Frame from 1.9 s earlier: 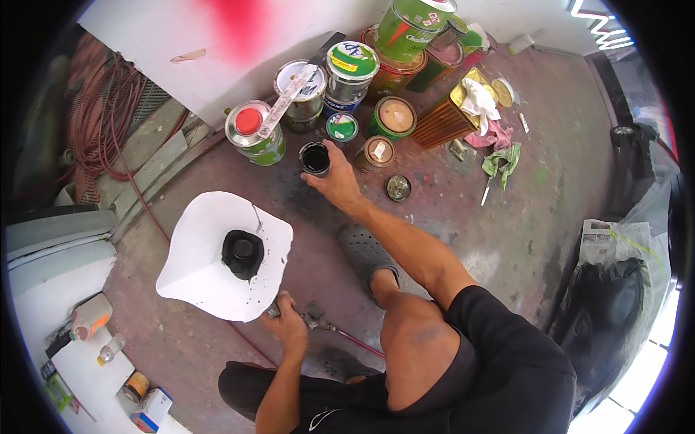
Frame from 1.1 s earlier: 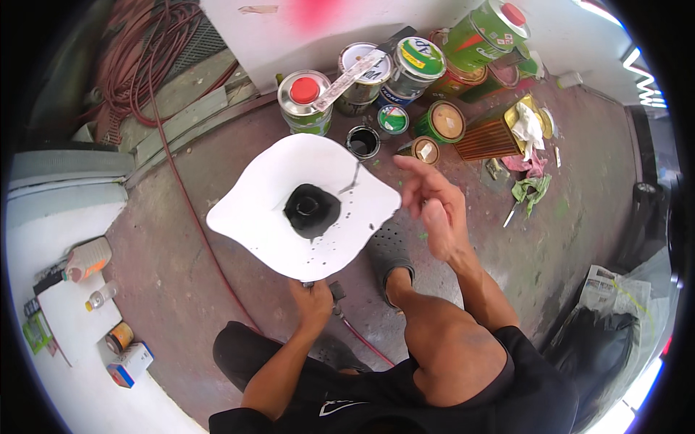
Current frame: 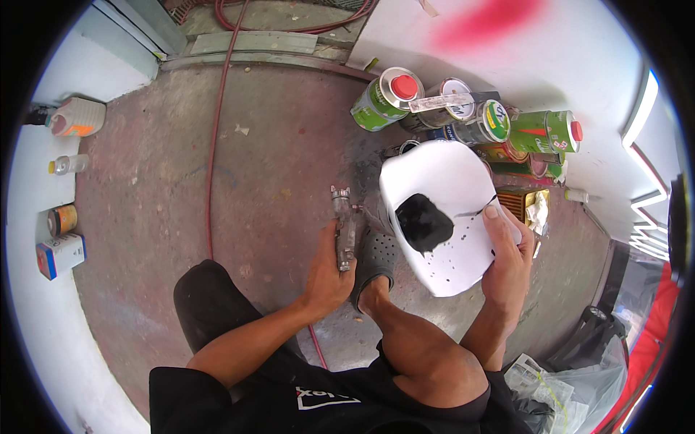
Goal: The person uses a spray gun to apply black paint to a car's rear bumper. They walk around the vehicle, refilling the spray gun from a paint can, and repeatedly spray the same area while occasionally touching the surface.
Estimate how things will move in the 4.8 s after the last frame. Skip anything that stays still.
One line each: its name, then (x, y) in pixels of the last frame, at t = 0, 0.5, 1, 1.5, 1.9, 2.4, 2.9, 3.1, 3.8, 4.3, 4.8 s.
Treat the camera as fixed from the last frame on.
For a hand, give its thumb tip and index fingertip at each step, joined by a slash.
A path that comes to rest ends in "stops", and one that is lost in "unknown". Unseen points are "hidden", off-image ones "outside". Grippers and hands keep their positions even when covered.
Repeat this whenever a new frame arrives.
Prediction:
metal spray gun with paint cup: (344, 217) (347, 214) (354, 213) (337, 199) (303, 209) (302, 238) (367, 369) outside outside outside outside
white paper paint strainer: (438, 217) (455, 205) (459, 207) (486, 169) (424, 155) (427, 158) (427, 158) (427, 158) (427, 158) hidden hidden
round paint-speckled spray cup lid: (430, 225) (430, 225) (430, 225) (430, 225) (430, 225) (425, 225) (579, 376) outside outside outside outside
red air hose: (318, 349) (319, 346) (324, 344) (328, 338) (340, 333) (347, 332) outside outside outside outside outside
left hand: (350, 255)/(337, 219) (351, 255)/(338, 219) (357, 250)/(345, 215) (338, 236)/(331, 206) (316, 231)/(307, 203) (320, 247)/(308, 221) (392, 375)/(374, 335) outside/(423, 432) outside outside outside
right hand: (493, 206)/(480, 198) (495, 203)/(475, 195) (495, 210)/(478, 199) (503, 188)/(486, 179) (429, 191)/(409, 201) (415, 232)/(439, 216) (554, 404)/(591, 379) outside outside outside outside

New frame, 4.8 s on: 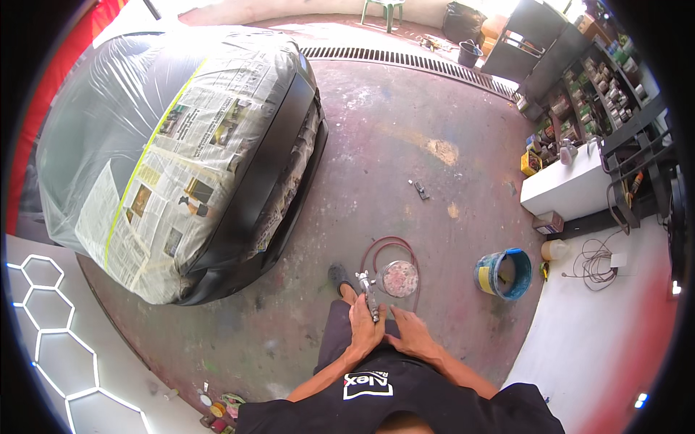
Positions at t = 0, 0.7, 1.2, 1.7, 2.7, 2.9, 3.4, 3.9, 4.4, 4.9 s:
metal spray gun with paint cup: (368, 293) (401, 122) (384, 90) (363, 88) stops
round paint-speckled spray cup lid: (400, 278) (442, 103) (407, 63) (387, 58) hidden hidden hidden hidden hidden (388, 58)
red air hose: (380, 244) (377, 151) (378, 105) (351, 99) (347, 103) stops
left hand: (383, 307)/(366, 294) (330, 244)/(311, 250) (353, 230)/(352, 260) (350, 124)/(344, 114) (318, 105)/(311, 89) (315, 103)/(304, 86) (313, 97)/(305, 81) (313, 102)/(304, 85) (312, 112)/(302, 94) (324, 122)/(317, 105)
right hand: (388, 330)/(391, 308) (397, 127)/(392, 131) (385, 89)/(383, 101) (363, 86)/(362, 97) stops

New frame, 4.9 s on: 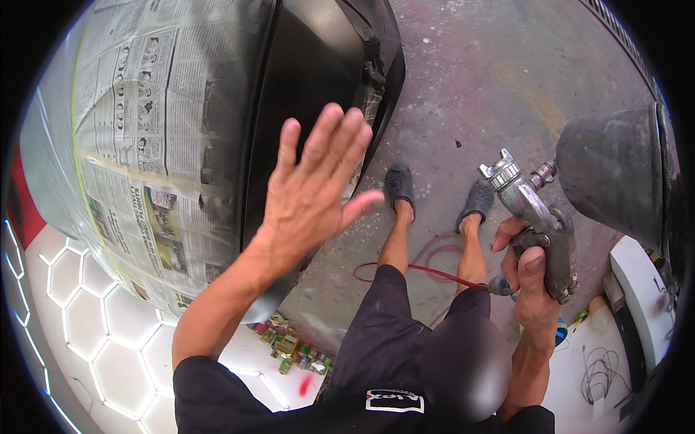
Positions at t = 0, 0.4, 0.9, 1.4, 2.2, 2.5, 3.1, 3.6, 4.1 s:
metal spray gun with paint cup: (531, 204) (541, 203) (552, 202) (560, 213) (611, 129) (613, 134) (575, 194) (579, 196) (591, 195)
red air hose: (434, 272) (448, 270) (420, 290) (401, 313) (473, 273) (471, 275) (456, 299) (452, 320) (441, 326)
left hand: (376, 196)/(363, 127) (377, 134)/(350, 75) (534, 291)/(543, 272) (547, 297)/(559, 272) (413, 297)/(381, 269) (413, 289)/(384, 265) stops
right hand: (528, 258)/(508, 215) (543, 254)/(520, 213) (575, 297)/(529, 213) (561, 294)/(540, 229) (609, 135)/(590, 151) (608, 144)/(592, 159) (567, 261)/(554, 217) (585, 284)/(565, 225) (620, 289)/(576, 190)

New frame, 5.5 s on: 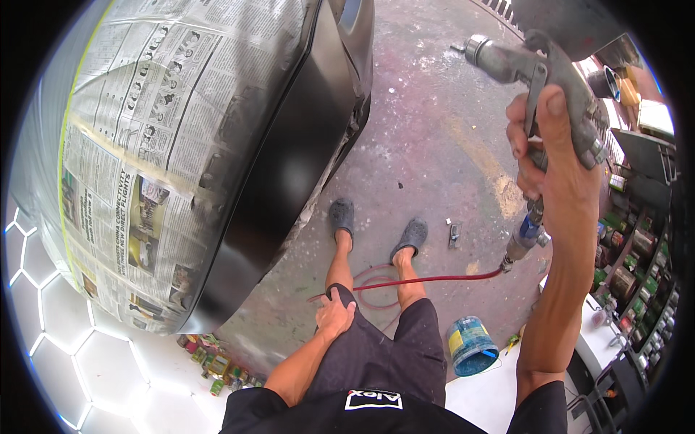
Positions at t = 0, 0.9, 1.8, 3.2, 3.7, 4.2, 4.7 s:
metal spray gun with paint cup: (529, 67) (546, 175) (376, 310) (224, 382) (216, 384) (303, 379) (438, 289)
round paint-speckled spray cup lid: hidden (643, 99) (446, 292) (184, 381) (181, 373) (306, 424) (523, 313)
red air hose: (429, 279) (424, 306) (328, 379) (248, 416) (241, 416) (296, 411) (356, 380)
left hand: (354, 305)/(331, 288) (361, 308)/(338, 292) (434, 343)/(438, 321) (291, 384)/(294, 372) (349, 379)/(345, 374) (350, 374)/(348, 370) (360, 373)/(356, 368)
right hand: (548, 84)/(513, 114) (559, 215)/(525, 195) (382, 360)/(392, 316) (230, 395)/(236, 382) (221, 394)/(225, 385) (303, 391)/(314, 377) (427, 303)/(424, 285)

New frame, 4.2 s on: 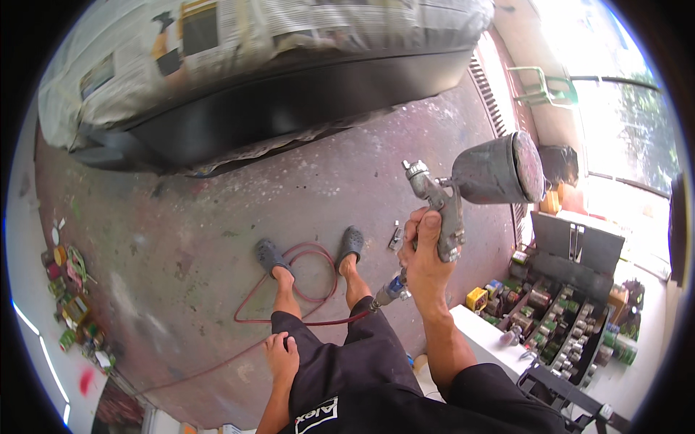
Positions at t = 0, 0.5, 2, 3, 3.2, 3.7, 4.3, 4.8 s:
metal spray gun with paint cup: (437, 195) (504, 169) (250, 289) (169, 277) (136, 277) (72, 276) (48, 228) (43, 205)
round paint-speckled spray cup lid: (529, 167) (552, 169) (293, 295) (181, 264) (129, 255) (62, 242) (35, 200) (36, 173)
red air hose: (315, 323) (388, 286) (220, 338) (167, 344) (148, 340) (88, 308) (75, 307) (54, 272)
left hand: (291, 340)/(286, 334) (302, 340)/(296, 334) (292, 338)/(290, 335) (212, 350)/(202, 345) (174, 344)/(155, 322) (72, 280)/(75, 269) (46, 226)/(57, 227) (41, 204)/(50, 208)
right hand: (432, 213)/(414, 219) (502, 172)/(484, 177) (260, 317)/(251, 309) (163, 292)/(172, 282) (135, 294)/(142, 283) (107, 324)/(114, 297) (156, 318)/(164, 285) (140, 322)/(152, 299)

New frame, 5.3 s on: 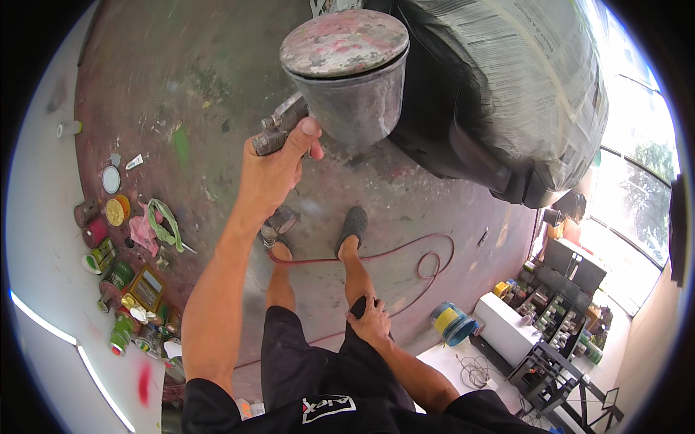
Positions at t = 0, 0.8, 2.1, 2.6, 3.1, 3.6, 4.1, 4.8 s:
metal spray gun with paint cup: (293, 112) (268, 99) (399, 224) (412, 219) (401, 203) (398, 207) (410, 220) (359, 192)
round paint-speckled spray cup lid: (344, 42) (282, 43) (431, 215) (440, 212) (418, 211) (413, 220) (420, 240) (391, 190)
red air hose: (326, 259) (317, 255) (407, 282) (386, 291) (352, 283) stops
left hand: (310, 116)/(313, 132) (280, 97)/(283, 122) (398, 238)/(395, 224) (402, 233)/(410, 219) (385, 212)/(399, 203) (382, 211)/(395, 205) (391, 220)/(406, 216) (345, 206)/(352, 189)
right hand: (348, 317)/(371, 294) (349, 327)/(363, 316) (364, 350)/(370, 343) (366, 353)/(367, 349) (363, 352)/(363, 343) (333, 360)/(326, 355) (336, 356)/(342, 345) (336, 343)/(334, 337)

